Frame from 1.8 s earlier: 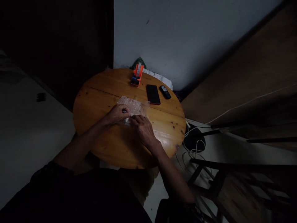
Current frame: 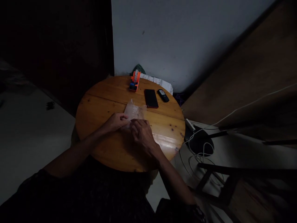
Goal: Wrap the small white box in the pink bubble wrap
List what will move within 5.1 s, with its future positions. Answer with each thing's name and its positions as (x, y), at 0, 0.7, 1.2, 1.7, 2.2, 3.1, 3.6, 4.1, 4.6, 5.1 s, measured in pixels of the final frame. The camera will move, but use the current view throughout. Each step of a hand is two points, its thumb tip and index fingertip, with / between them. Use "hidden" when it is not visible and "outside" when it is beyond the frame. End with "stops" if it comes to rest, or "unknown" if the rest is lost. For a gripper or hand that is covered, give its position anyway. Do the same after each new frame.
pink bubble wrap sheet: (134, 113) (133, 117) (132, 112) (131, 111) (132, 115) (132, 117) (133, 117) (132, 114) (127, 120) (126, 124)
left hand: (128, 122)/(129, 119) (129, 123)/(130, 121) (130, 124)/(132, 121) (130, 123)/(131, 115) (128, 125)/(132, 112) (128, 127)/(136, 121) (129, 127)/(136, 120) (128, 126)/(134, 120) (126, 123)/(123, 110) (120, 129)/(128, 118)
right hand: (133, 128)/(130, 126) (142, 126)/(146, 116) (131, 118)/(135, 113) (131, 125)/(131, 113) (140, 117)/(140, 109) (137, 116)/(134, 110) (134, 110)/(137, 107) (132, 106)/(137, 106) (130, 121)/(129, 120) (129, 129)/(125, 127)

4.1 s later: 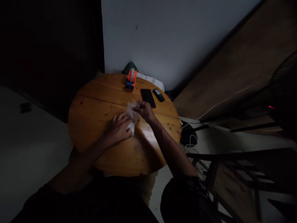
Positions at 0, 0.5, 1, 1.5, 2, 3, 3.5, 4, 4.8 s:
pink bubble wrap sheet: (132, 116) (128, 123) (127, 126) (129, 128) (128, 127) (128, 122) stops
left hand: (129, 130)/(135, 123) (127, 127)/(122, 113) (121, 134)/(128, 122) (127, 134)/(129, 125) (128, 135)/(130, 119) (128, 119)/(128, 110) stops
right hand: (132, 108)/(137, 108) (131, 125)/(130, 124) (131, 133)/(127, 131) (132, 131)/(130, 129) (129, 124)/(130, 122) (130, 117)/(127, 120) (130, 118)/(126, 116) (129, 120)/(126, 117) (129, 123)/(126, 120)

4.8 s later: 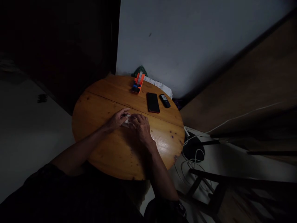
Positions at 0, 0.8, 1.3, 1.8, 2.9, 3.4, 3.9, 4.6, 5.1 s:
left hand: (129, 118)/(131, 110) (129, 118)/(130, 110) (129, 118)/(130, 110) (123, 113)/(123, 108) (130, 121)/(131, 115) (129, 120)/(131, 116) (128, 121)/(131, 116) (124, 118)/(125, 114) (127, 122)/(127, 116)
right hand: (129, 123)/(127, 120) (134, 121)/(133, 118) (134, 121)/(131, 119) (144, 115)/(143, 115) (133, 121)/(130, 121) (131, 123)/(128, 120) (131, 123)/(128, 121) (129, 123)/(131, 117) (136, 116)/(134, 118)

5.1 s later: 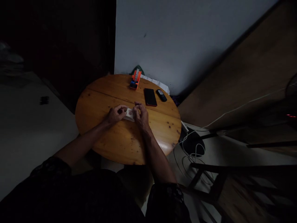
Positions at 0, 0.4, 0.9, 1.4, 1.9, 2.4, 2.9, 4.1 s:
pink bubble wrap sheet: (129, 114) (129, 117) (126, 116) (129, 115) (128, 116) (134, 110) (132, 109) (129, 112)
small white box with red logo: (130, 113) (127, 121) (124, 122) (125, 124) (126, 123) (129, 118) (131, 114) (131, 114)
left hand: (126, 113)/(127, 109) (130, 119)/(129, 103) (126, 113)/(125, 111) (127, 112)/(126, 112) (127, 109)/(126, 111) (129, 113)/(125, 105) (115, 106)/(118, 99) (122, 120)/(126, 119)
right hand: (134, 108)/(133, 110) (144, 103)/(142, 106) (137, 110)/(136, 105) (135, 107)/(138, 105) (131, 111)/(134, 112) (140, 107)/(141, 110) (147, 109)/(148, 108) (145, 110)/(148, 105)

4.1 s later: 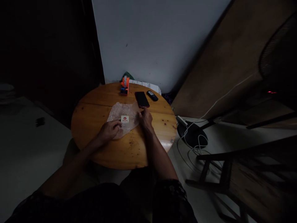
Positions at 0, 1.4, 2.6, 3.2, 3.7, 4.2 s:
pink bubble wrap sheet: (123, 118) (115, 122) (119, 121) (112, 122) stops
small white box with red logo: (125, 119) (141, 114) (152, 121) (152, 121) (151, 119) (121, 119)
left hand: (118, 126)/(122, 125) (129, 138)/(135, 134) (125, 130)/(125, 119) (131, 134)/(131, 121) (133, 137)/(133, 124) unknown
right hand: (139, 113)/(141, 108) (140, 118)/(143, 112) (133, 122)/(130, 118) (134, 121)/(132, 117) (148, 122)/(150, 115) (120, 117)/(121, 116)

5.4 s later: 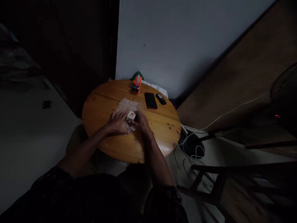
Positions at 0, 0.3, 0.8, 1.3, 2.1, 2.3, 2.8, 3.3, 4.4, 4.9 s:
pink bubble wrap sheet: (126, 114) (126, 114) (126, 114) (130, 117) (133, 112) (134, 112) (133, 114) (132, 114) (131, 112) (137, 111)
left hand: (127, 131)/(127, 113) (128, 131)/(128, 113) (125, 131)/(128, 117) (124, 132)/(126, 134) (128, 121)/(129, 123) (129, 114)/(129, 114) (130, 114)/(129, 115) (130, 115)/(130, 116) (119, 115)/(116, 117) (131, 114)/(129, 114)
right hand: (130, 120)/(133, 113) (132, 121)/(133, 115) (132, 122)/(133, 114) (137, 118)/(138, 115) (139, 115)/(137, 111) (139, 117)/(138, 112) (137, 117)/(139, 118) (137, 116)/(135, 116) (129, 120)/(127, 118) (131, 122)/(129, 116)

